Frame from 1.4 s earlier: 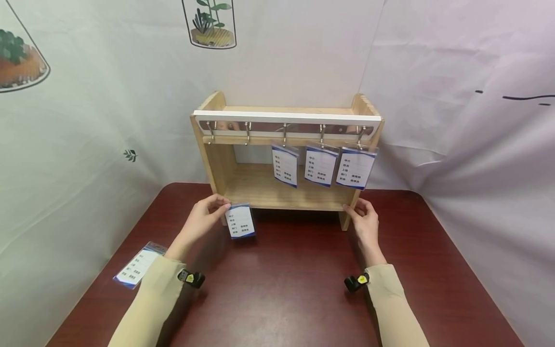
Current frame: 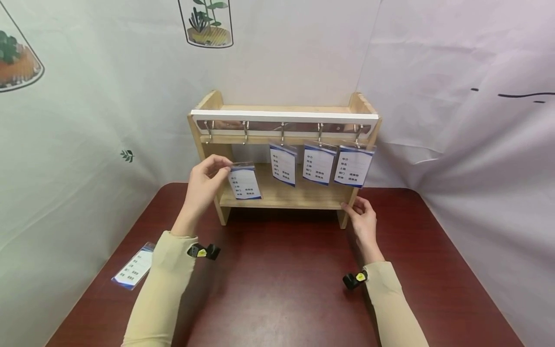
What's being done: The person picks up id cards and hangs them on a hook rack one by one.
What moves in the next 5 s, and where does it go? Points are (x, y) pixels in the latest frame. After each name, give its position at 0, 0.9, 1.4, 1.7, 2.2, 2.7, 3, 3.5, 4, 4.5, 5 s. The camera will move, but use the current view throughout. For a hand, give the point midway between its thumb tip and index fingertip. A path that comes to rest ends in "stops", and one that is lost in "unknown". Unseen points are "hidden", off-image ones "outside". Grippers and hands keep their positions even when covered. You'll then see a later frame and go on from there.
blue and white ID card: (245, 181) (250, 165) (252, 164) (252, 164) (251, 165) (247, 170) (247, 169) (247, 169) (249, 169) (251, 166) (252, 164)
left hand: (224, 165) (229, 147) (231, 144) (232, 143) (233, 140) stops

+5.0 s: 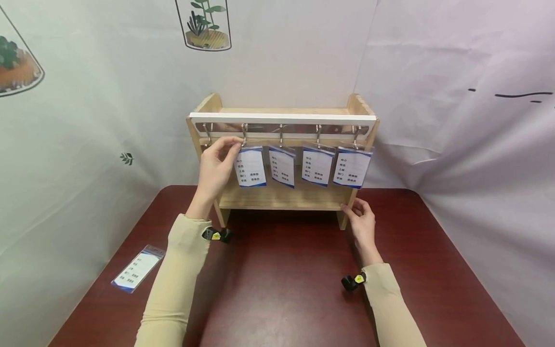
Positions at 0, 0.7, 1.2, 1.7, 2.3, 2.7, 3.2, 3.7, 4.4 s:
left hand: (235, 142) (230, 144) (231, 159) (233, 166) (231, 173) (221, 173) (195, 182) (159, 192) (115, 209)

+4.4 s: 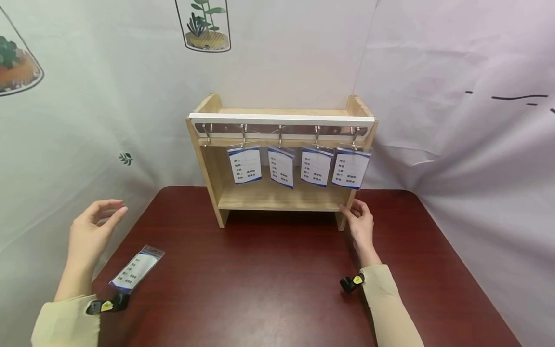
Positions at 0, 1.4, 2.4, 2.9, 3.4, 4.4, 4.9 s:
blue and white ID card: (137, 270) (137, 270) (143, 259) (143, 260) (146, 264) (150, 259) (157, 243)
left hand: (114, 209) (138, 247) (140, 256) (140, 256) (138, 257) (134, 252) (138, 238)

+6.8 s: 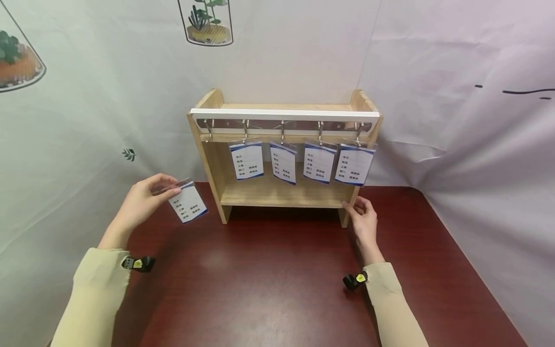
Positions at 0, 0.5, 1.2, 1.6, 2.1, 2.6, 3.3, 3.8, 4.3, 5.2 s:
blue and white ID card: (187, 201) (197, 190) (207, 175) (211, 168) (212, 163) (216, 160) stops
left hand: (171, 188) (181, 174) (192, 159) (197, 151) (200, 143) (201, 141) stops

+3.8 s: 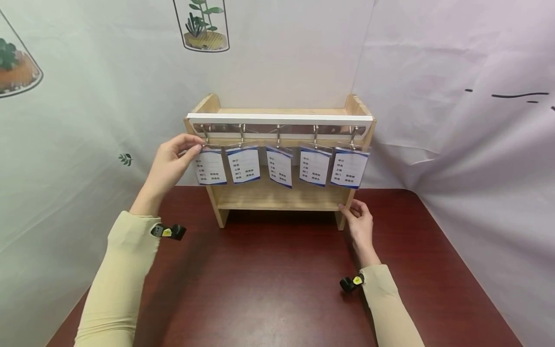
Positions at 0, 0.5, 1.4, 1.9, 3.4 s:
left hand: (195, 143) (197, 143) (197, 142) (196, 142) (200, 177)

